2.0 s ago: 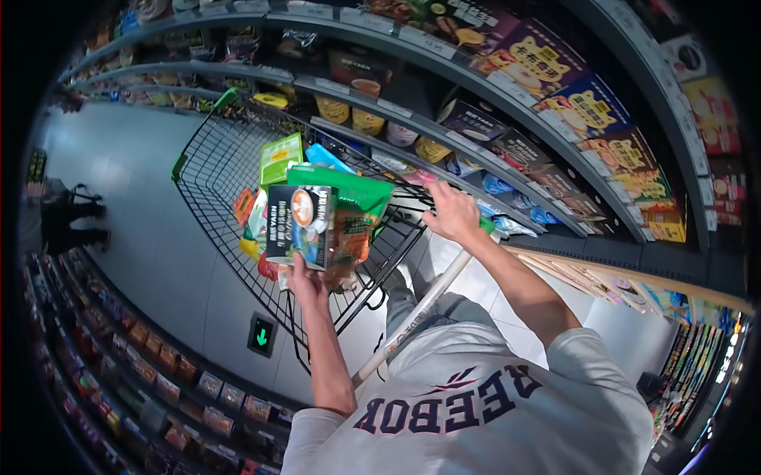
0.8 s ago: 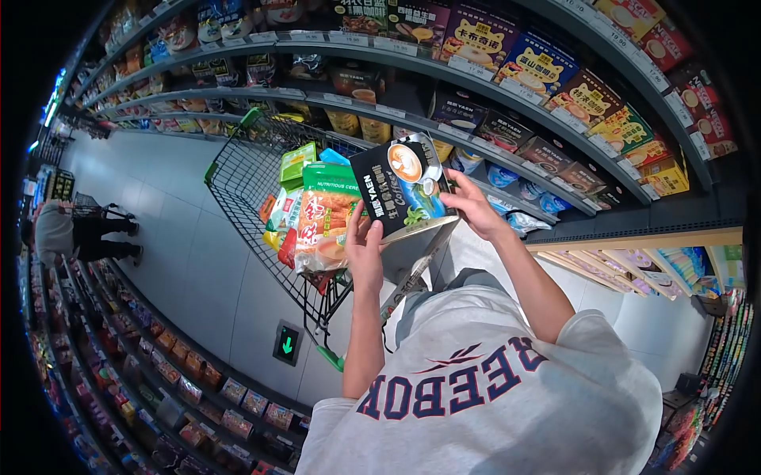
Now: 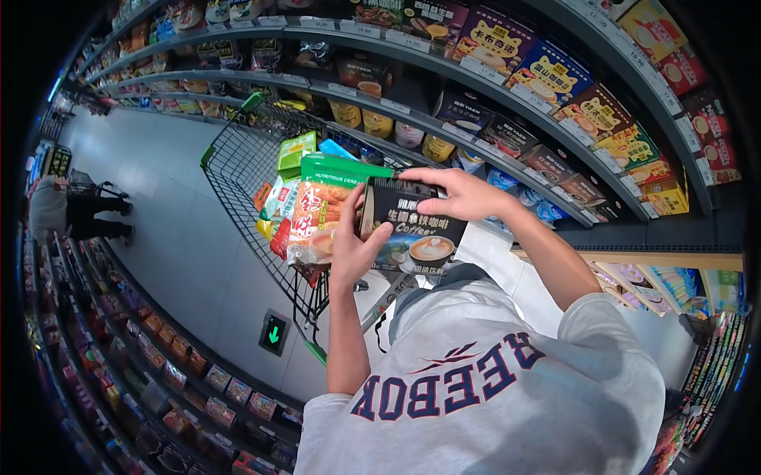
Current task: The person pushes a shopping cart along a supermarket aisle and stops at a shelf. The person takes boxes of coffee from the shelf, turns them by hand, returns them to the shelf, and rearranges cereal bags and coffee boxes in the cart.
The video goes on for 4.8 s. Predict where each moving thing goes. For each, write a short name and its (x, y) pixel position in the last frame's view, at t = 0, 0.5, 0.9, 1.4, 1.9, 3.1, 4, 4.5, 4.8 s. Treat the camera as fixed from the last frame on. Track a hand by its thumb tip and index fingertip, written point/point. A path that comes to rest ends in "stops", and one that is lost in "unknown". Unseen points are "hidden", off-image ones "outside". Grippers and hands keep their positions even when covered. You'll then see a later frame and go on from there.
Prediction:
black coconut latte coffee box: (411, 226) (400, 215) (331, 184) (349, 188) (352, 180) (332, 167) (329, 171) (353, 175) (351, 175)
left hand: (389, 224)/(366, 186) (355, 214)/(348, 200) (287, 201)/(286, 200) (308, 202)/(315, 201) (319, 200)/(318, 198) (315, 194)/(302, 192) (317, 194)/(295, 198) (331, 193)/(294, 192) (327, 192)/(309, 190)
right hand: (420, 210)/(402, 177) (420, 196)/(415, 181) (334, 162)/(337, 157) (345, 159)/(344, 160) (349, 138)/(343, 150) (344, 132)/(350, 129) (364, 117)/(345, 126) (355, 141)/(345, 135) (355, 126)/(348, 127)

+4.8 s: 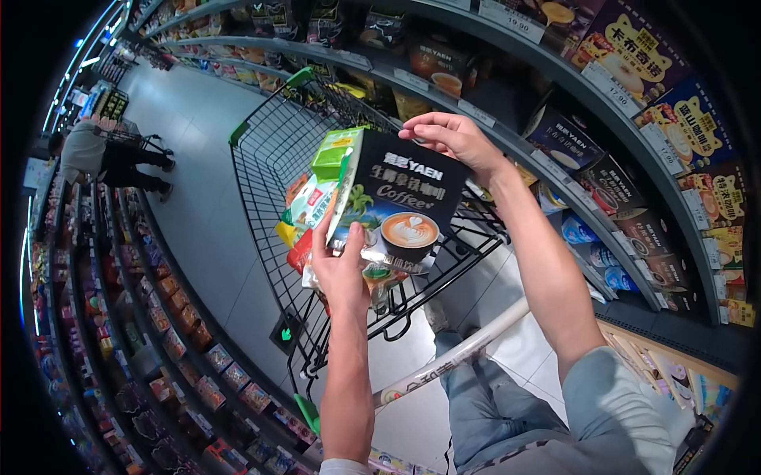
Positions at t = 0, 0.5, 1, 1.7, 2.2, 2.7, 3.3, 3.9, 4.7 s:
black coconut latte coffee box: (398, 202) (361, 183) (383, 177) (473, 255) (468, 281) (470, 321) (471, 339) (458, 377) (474, 419)
left hand: (357, 222)/(334, 211) (339, 224)/(323, 229) (350, 224)/(351, 240) (420, 284)/(390, 256) (447, 318)/(399, 278) (418, 342)/(381, 309) (426, 389)/(397, 354) (421, 428)/(396, 402) (444, 460)/(421, 439)
right hand: (417, 127)/(408, 127) (398, 160)/(394, 127) (413, 165)/(409, 132) (504, 295)/(534, 265) (501, 334)/(520, 296) (510, 371)/(526, 332) (506, 358)/(521, 326) (497, 381)/(509, 346) (511, 411)/(521, 382)

